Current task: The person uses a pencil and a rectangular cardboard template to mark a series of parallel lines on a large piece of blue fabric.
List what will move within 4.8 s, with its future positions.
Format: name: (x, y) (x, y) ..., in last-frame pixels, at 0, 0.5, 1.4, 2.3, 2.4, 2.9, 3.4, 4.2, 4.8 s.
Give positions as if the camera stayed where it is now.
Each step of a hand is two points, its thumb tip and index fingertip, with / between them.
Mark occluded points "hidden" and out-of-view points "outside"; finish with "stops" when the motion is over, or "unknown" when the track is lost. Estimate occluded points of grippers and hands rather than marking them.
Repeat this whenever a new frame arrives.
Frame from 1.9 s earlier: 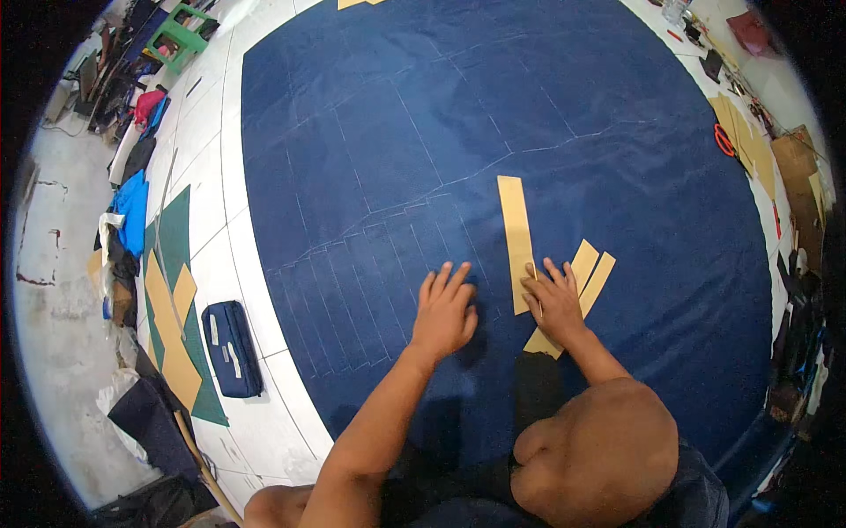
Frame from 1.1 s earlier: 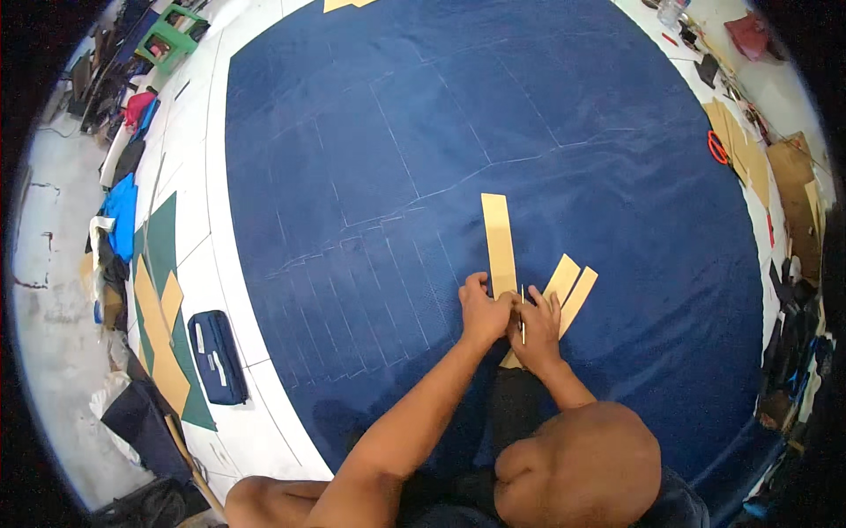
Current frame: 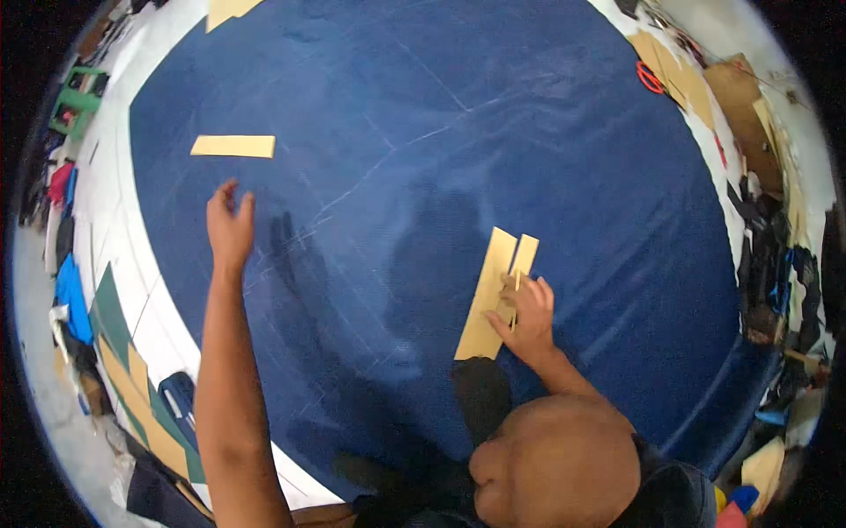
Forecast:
wide tan cardboard template: (486, 296) (413, 257) (391, 269) stops
thin yellow pencil: (516, 297) (439, 265) (439, 286) (442, 292) stops
left hand: (249, 191)/(231, 178) (386, 302)/(364, 272) (392, 278)/(365, 239) (407, 296)/(366, 238) (408, 296)/(367, 236) (407, 296)/(365, 232) stops
right hand: (491, 308)/(503, 285) (427, 276)/(422, 260) (432, 301)/(422, 284) unknown

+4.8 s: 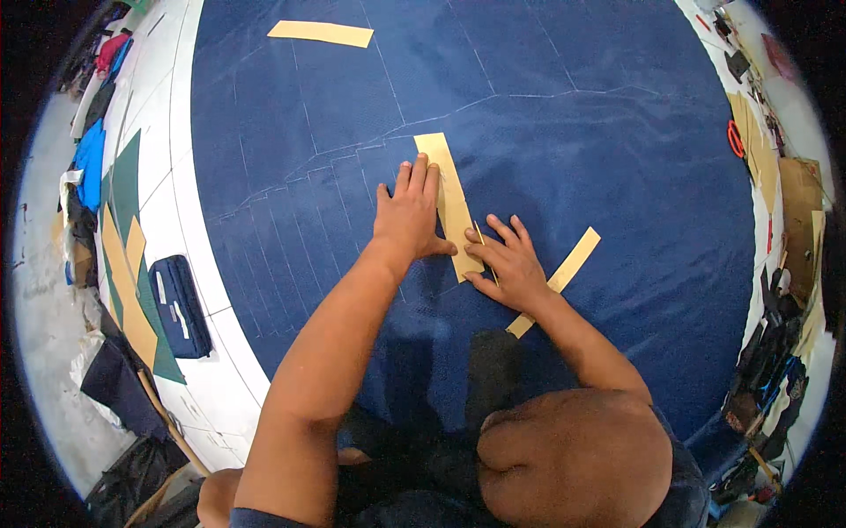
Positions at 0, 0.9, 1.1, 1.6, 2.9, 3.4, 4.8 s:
thin yellow pencil: (485, 251) (487, 251) (485, 250) (486, 158) (461, 134) (462, 135) (498, 278)
right hand: (469, 272)/(468, 241) (469, 271)/(469, 241) (469, 271)/(470, 243) (480, 155)/(470, 146) (445, 129)/(444, 127) (451, 132)/(451, 131) (487, 275)/(487, 267)

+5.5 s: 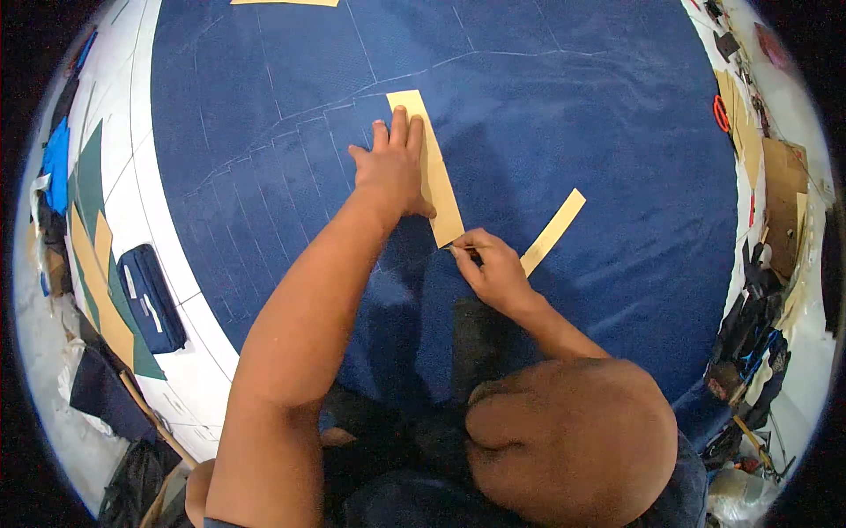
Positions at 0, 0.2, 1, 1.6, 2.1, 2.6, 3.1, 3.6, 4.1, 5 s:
wide tan cardboard template: (430, 166) (430, 167) (428, 167) (429, 168) (427, 168) (424, 168) (460, 161) (453, 160) (455, 160) (460, 158)
thin yellow pencil: (469, 248) (467, 248) (483, 236) (482, 235) (512, 226) (465, 202) (487, 204) (485, 203) (489, 194) (482, 212)
left hand: (427, 212)/(413, 114) (427, 212)/(413, 113) (427, 213)/(414, 113) (426, 211)/(412, 113) (424, 213)/(412, 113) (422, 213)/(413, 114) (416, 185)/(398, 142) (445, 161)/(423, 103) unknown
right hand: (456, 247)/(458, 238) (452, 247)/(456, 241) (468, 235)/(472, 229) (470, 231)/(474, 227) (503, 218)/(494, 216) (452, 208)/(453, 190) (477, 203)/(474, 189) (472, 202)/(469, 190) (477, 202)/(474, 186) (465, 205)/(458, 193)

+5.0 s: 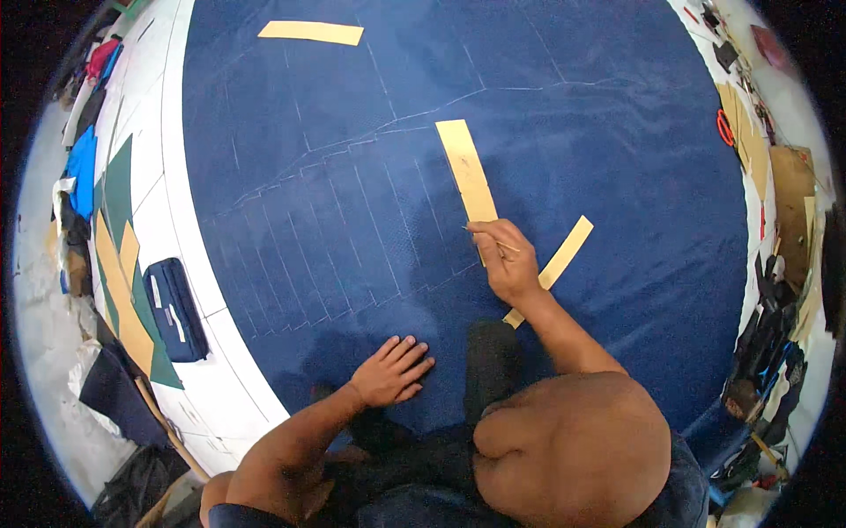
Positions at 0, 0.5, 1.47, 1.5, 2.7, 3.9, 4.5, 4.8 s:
thin yellow pencil: (494, 239) (453, 238) (466, 296) (466, 297) (462, 294) (511, 232) (502, 239) (503, 238)
left hand: (419, 381)/(429, 355) (423, 382)/(436, 355) (425, 383)/(438, 357) (425, 383)/(438, 357) (424, 383)/(438, 356) (443, 216)/(435, 187) (459, 206)/(444, 144) (460, 206)/(445, 143)
right hand: (478, 232)/(472, 221) (441, 236)/(441, 229) (452, 294)/(454, 287) (452, 294)/(454, 287) (449, 292)/(449, 285) (493, 241)/(499, 212) (487, 245)/(488, 221) (490, 245)/(490, 221)

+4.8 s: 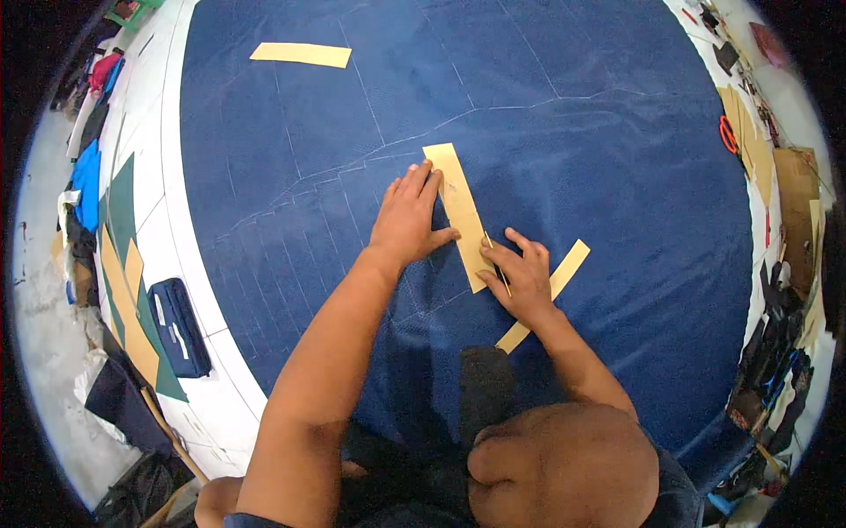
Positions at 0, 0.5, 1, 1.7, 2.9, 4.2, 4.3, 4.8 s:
thin yellow pencil: (497, 263) (499, 261) (498, 263) (498, 263) (445, 144) (450, 145) (459, 144) (465, 147)
left hand: (453, 230)/(436, 166) (452, 227)/(436, 163) (455, 241)/(435, 163) (457, 244)/(436, 164) stops
right hand: (483, 269)/(484, 246) (483, 270)/(484, 244) (479, 277)/(482, 246) (478, 279)/(483, 248) (435, 143)/(435, 138) (446, 142)/(448, 138) (448, 141)/(450, 137) (455, 146)/(455, 141)

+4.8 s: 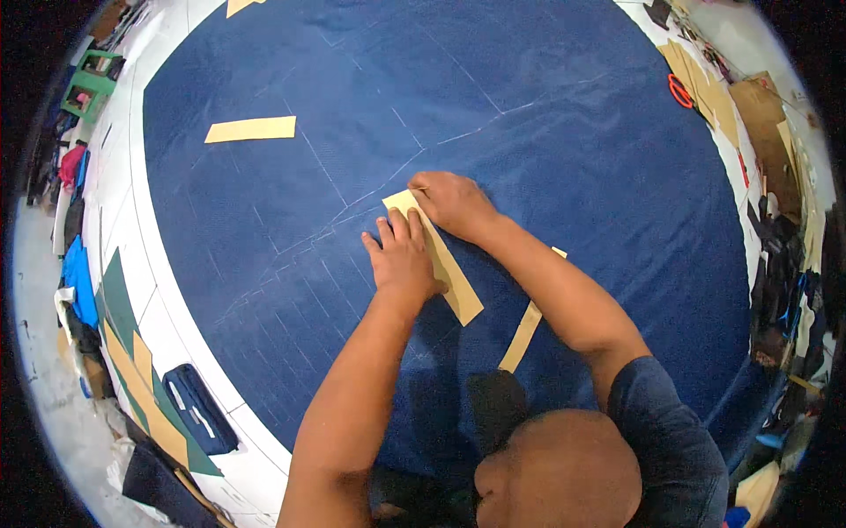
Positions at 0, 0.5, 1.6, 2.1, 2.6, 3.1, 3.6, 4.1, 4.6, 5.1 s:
thin yellow pencil: (424, 189) hidden (506, 302) (506, 303) (482, 320) (483, 321) (502, 311) (482, 325) (498, 315) (481, 321)
left hand: (442, 286)/(408, 206) (439, 288)/(407, 205) (444, 293)/(411, 215) (437, 285)/(411, 208) (440, 284)/(412, 207) (442, 283)/(413, 206) (440, 282)/(414, 212) (442, 290)/(417, 216) (455, 304)/(421, 219) (454, 305)/(421, 220)
right hand: (415, 190)/(414, 185) (434, 227)/(430, 219) (496, 303)/(494, 298) (497, 303)/(495, 295) (474, 322)/(471, 313) (475, 321)/(473, 315) (485, 314)/(483, 306) (477, 331)/(467, 317) (490, 319)/(485, 306) (479, 320)/(480, 314)

